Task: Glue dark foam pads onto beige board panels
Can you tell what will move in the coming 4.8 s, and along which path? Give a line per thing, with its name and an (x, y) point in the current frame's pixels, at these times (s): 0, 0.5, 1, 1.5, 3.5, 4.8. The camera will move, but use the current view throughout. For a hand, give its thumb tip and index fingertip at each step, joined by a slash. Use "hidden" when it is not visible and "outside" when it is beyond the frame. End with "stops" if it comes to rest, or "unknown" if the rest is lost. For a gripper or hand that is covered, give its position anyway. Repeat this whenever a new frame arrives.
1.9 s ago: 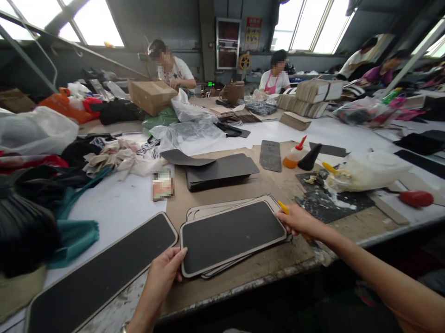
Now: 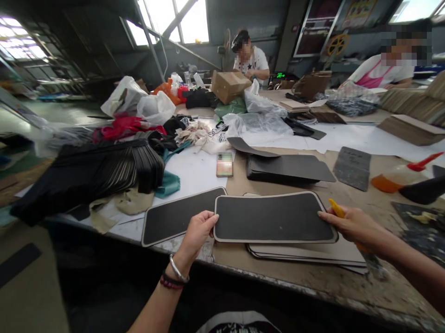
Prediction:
beige panel with dark foam pad attached: (274, 218) (275, 228) (242, 215) (185, 210) (188, 213) (187, 217)
yellow-handled glue brush: (352, 232) (352, 242) (313, 216) (241, 190) (231, 193) hidden
left hand: (222, 216)/(219, 222) (226, 223)/(222, 230) (191, 221)/(190, 227) (137, 225)/(137, 233) (145, 225)/(141, 233) unknown
right hand: (320, 212)/(329, 222) (315, 221)/(327, 231) (281, 200)/(289, 208) (222, 189)/(228, 193) (222, 200)/(227, 195) unknown

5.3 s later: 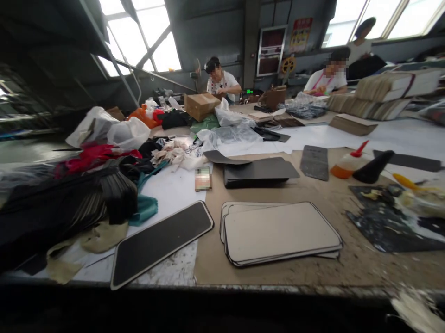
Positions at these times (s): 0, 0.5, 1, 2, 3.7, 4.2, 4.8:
yellow-handled glue brush: hidden (360, 253) (251, 211) (255, 245) (424, 186) (386, 201) (328, 223)

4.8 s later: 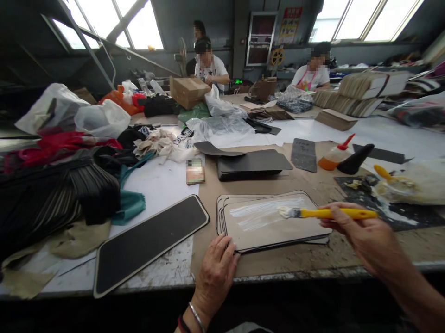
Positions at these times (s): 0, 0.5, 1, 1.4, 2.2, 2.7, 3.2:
yellow-handled glue brush: (327, 214) (260, 223) (349, 225) (316, 244) (265, 244) (321, 245) (355, 222)
right hand: (331, 210)/(331, 209) (265, 217)/(263, 218) (351, 219)/(351, 220) (317, 246)/(312, 240) (266, 246)/(261, 242) (324, 245)/(319, 241) (358, 220)/(351, 219)

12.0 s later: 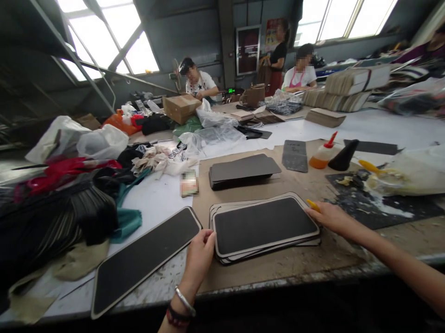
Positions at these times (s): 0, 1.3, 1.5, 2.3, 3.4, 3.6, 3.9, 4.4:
yellow-handled glue brush: (316, 207) (308, 208) (320, 218) (319, 220) (318, 220) (316, 220) (317, 219) (271, 199)
beige board panel: (265, 226) (254, 226) (257, 226) (258, 228) (258, 229) (256, 229) (258, 229) (210, 231)
dark foam pad: (265, 226) (255, 229) (256, 230) (256, 232) (257, 232) (255, 232) (257, 231) (217, 229)
left hand: (215, 232)/(216, 237) (212, 231)/(211, 242) (214, 232)/(211, 241) (216, 232)/(212, 241) (216, 232)/(211, 243) (216, 233)/(211, 243) (214, 232)/(210, 242) (160, 247)/(160, 257)
right hand: (304, 209)/(308, 215) (294, 212)/(305, 218) (296, 215)/(307, 221) (296, 219)/(307, 221) (298, 220)/(306, 220) (298, 221)/(306, 220) (298, 219)/(306, 218) (253, 208)/(266, 209)

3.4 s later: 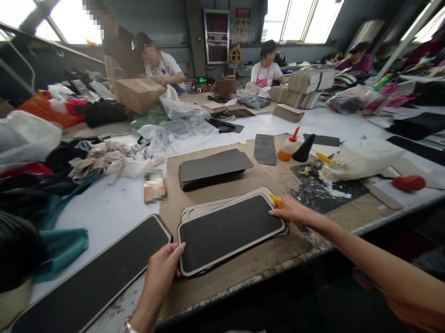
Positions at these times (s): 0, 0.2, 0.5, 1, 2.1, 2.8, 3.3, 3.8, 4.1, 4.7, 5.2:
yellow-handled glue brush: (286, 210) (285, 210) (286, 210) (245, 198) (173, 213) (208, 212) (220, 217) (275, 192) (267, 192) (224, 256) (232, 235)
beige board panel: (232, 232) (231, 232) (232, 231) (187, 242) (80, 298) (73, 297) stops
dark foam pad: (232, 232) (231, 232) (232, 231) (187, 241) (80, 298) (73, 297) stops
left hand: (188, 242)/(184, 253) (188, 243)/(184, 253) (185, 242)/(182, 252) (109, 278)/(112, 289) outside (215, 276)/(209, 258) (214, 268)/(213, 257) (207, 269)/(210, 257) (206, 270)/(210, 257) (204, 272)/(207, 262) (204, 273)/(208, 266)
right hand: (270, 213)/(277, 212) (270, 213)/(277, 212) (270, 211)/(277, 210) (227, 209)/(240, 207) (145, 217)/(155, 217) (199, 191)/(210, 204) (214, 206)/(222, 208) (272, 186)/(276, 188) (260, 193)/(260, 195) (223, 260)/(219, 263) (225, 234)/(226, 232)

